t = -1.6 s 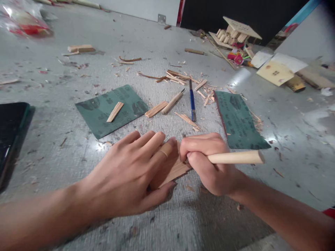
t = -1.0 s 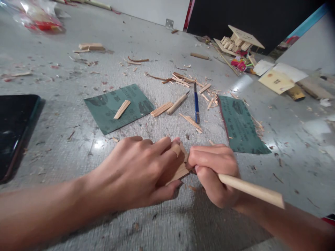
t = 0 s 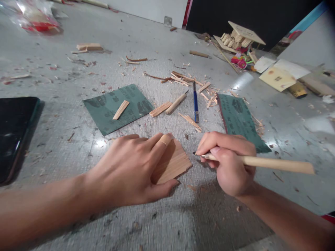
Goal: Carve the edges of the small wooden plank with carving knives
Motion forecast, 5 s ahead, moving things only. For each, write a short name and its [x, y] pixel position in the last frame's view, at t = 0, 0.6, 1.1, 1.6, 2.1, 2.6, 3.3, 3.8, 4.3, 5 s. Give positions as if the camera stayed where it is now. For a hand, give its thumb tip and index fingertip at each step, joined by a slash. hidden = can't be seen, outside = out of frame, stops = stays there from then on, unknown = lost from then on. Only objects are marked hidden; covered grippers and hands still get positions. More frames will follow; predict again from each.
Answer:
small wooden plank: [172, 162] [172, 167] [172, 168] [174, 174] [174, 174] [174, 174] [181, 171] [186, 178] stops
wooden-handled carving knife with flat blade: [256, 162] [235, 167] [224, 159] [237, 153] [231, 148] [226, 158] [237, 140] [234, 145] [233, 144] [231, 145]
left hand: [175, 179]/[170, 146] [175, 188]/[171, 144] [181, 190]/[172, 143] unknown
right hand: [209, 147]/[202, 161] [194, 147]/[191, 150] [192, 144]/[189, 141] [205, 133]/[194, 130] [204, 131]/[197, 130] [199, 144]/[194, 141] [210, 122]/[202, 121] [197, 141]/[194, 151] [196, 140]/[194, 154] [195, 138]/[193, 155]

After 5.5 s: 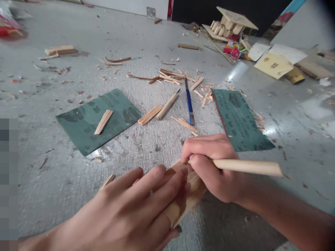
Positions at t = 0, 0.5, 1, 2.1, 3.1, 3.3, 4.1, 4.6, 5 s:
small wooden plank: [187, 192] [183, 192] [183, 192] [184, 192] [184, 192] [183, 192] [183, 177] stops
wooden-handled carving knife with flat blade: [237, 166] [241, 175] [241, 176] [242, 166] [237, 158] [240, 168] [225, 164] [231, 185] [238, 199]
left hand: [180, 225]/[186, 194] [178, 229]/[183, 200] [177, 228]/[182, 200] [181, 227]/[182, 201] [179, 225]/[180, 199] [179, 227]/[183, 193] [185, 207]/[169, 173] [186, 205]/[169, 177] [187, 205]/[169, 179]
right hand: [189, 151]/[194, 173] [191, 156]/[197, 178] [193, 158]/[198, 180] [199, 155]/[199, 175] [195, 152]/[196, 173] [192, 156]/[203, 177] [191, 154]/[198, 176] [193, 167]/[200, 185] [197, 173]/[203, 193]

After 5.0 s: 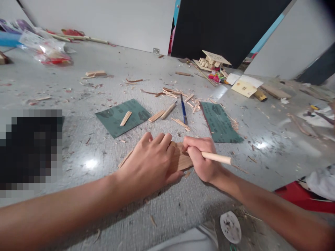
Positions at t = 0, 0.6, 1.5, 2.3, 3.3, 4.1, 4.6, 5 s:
small wooden plank: [179, 158] [179, 158] [175, 147] [175, 157] [176, 156] [177, 156] stops
wooden-handled carving knife with flat blade: [210, 156] [219, 173] [227, 188] [205, 132] [203, 131] [202, 142] [205, 150] [221, 181]
left hand: [182, 170]/[169, 155] [183, 170]/[167, 158] [177, 158]/[166, 146] [178, 170]/[168, 153] stops
right hand: [188, 146]/[191, 156] [194, 158]/[200, 170] [198, 173]/[199, 184] [185, 131]/[181, 140] [184, 129]/[182, 140] [184, 134]/[183, 145] [187, 140]/[186, 152] [197, 163]/[195, 175]

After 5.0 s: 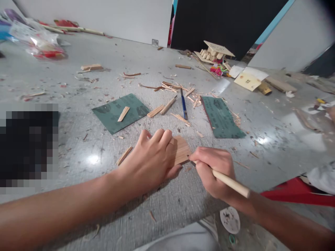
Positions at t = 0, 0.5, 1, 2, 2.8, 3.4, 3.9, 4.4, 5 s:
small wooden plank: [179, 151] [174, 142] [172, 144] [173, 144] [173, 138] [181, 145] [183, 149] [184, 154] [186, 160]
wooden-handled carving knife with flat blade: [222, 178] [221, 139] [196, 122] [198, 132] [222, 164] [196, 115] [197, 101] stops
left hand: [180, 164]/[169, 149] [178, 155]/[164, 142] [177, 155]/[164, 142] [179, 154]/[166, 139] [176, 148]/[163, 140] [183, 163]/[178, 127] [187, 171]/[178, 127] [185, 170]/[181, 135] [183, 172]/[182, 143]
right hand: [198, 159]/[195, 171] [198, 131]/[192, 140] [178, 120]/[180, 130] [180, 126]/[182, 137] [199, 149]/[197, 158] [199, 114]/[190, 106] [194, 138]/[184, 118] [196, 152]/[195, 145] [200, 130]/[202, 137]

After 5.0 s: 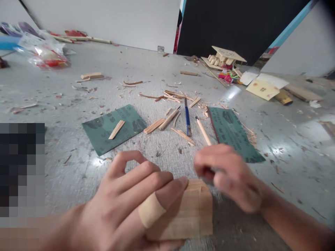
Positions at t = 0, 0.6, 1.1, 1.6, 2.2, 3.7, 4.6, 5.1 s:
small wooden plank: [184, 211] [183, 196] [177, 193] [183, 198] [181, 190] [180, 189] [179, 194] [180, 200]
wooden-handled carving knife with flat blade: [203, 131] [204, 128] [226, 150] [227, 158] [231, 151] [217, 150] [209, 151] [212, 130]
left hand: [180, 228]/[180, 185] [185, 212]/[182, 188] [176, 212]/[180, 177] [181, 210]/[182, 192] [169, 200]/[183, 183] [168, 199]/[186, 180] [171, 202]/[179, 193] [171, 211]/[183, 204]
right hand: [206, 168]/[209, 173] [206, 133]/[196, 128] [215, 131]/[193, 143] [198, 156]/[194, 172] [199, 149]/[194, 167] [197, 152]/[197, 166] [192, 153]/[195, 170] [216, 123]/[202, 118]

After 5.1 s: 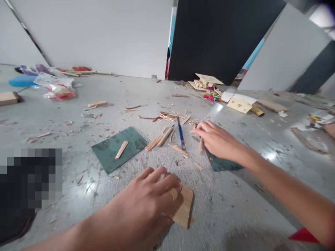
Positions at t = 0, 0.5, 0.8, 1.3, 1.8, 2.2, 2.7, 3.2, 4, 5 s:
small wooden plank: [180, 204] [177, 190] [177, 190] [174, 189] [172, 187] [174, 189] stops
wooden-handled carving knife with flat blade: [202, 143] [183, 143] stops
wooden-handled carving knife with narrow tip: [165, 136] [165, 122] [191, 143] [211, 156] [211, 159] [212, 162] [213, 163] [212, 163] [212, 163] [209, 167]
left hand: [173, 214]/[182, 207] [169, 197]/[178, 181] [168, 196]/[182, 177] [164, 200]/[178, 171] [162, 200]/[177, 167] [165, 198]/[179, 178] [165, 198]/[180, 179] [165, 199]/[180, 179] [166, 198]/[180, 178] [166, 193]/[179, 183]
right hand: [203, 137]/[192, 134] [166, 128]/[168, 129] [183, 143]/[187, 150] [201, 155]/[197, 166] [202, 157]/[200, 170] [201, 158]/[201, 172] [201, 159]/[201, 172] [202, 161]/[201, 173] [202, 162]/[201, 175] [192, 172]/[202, 182]

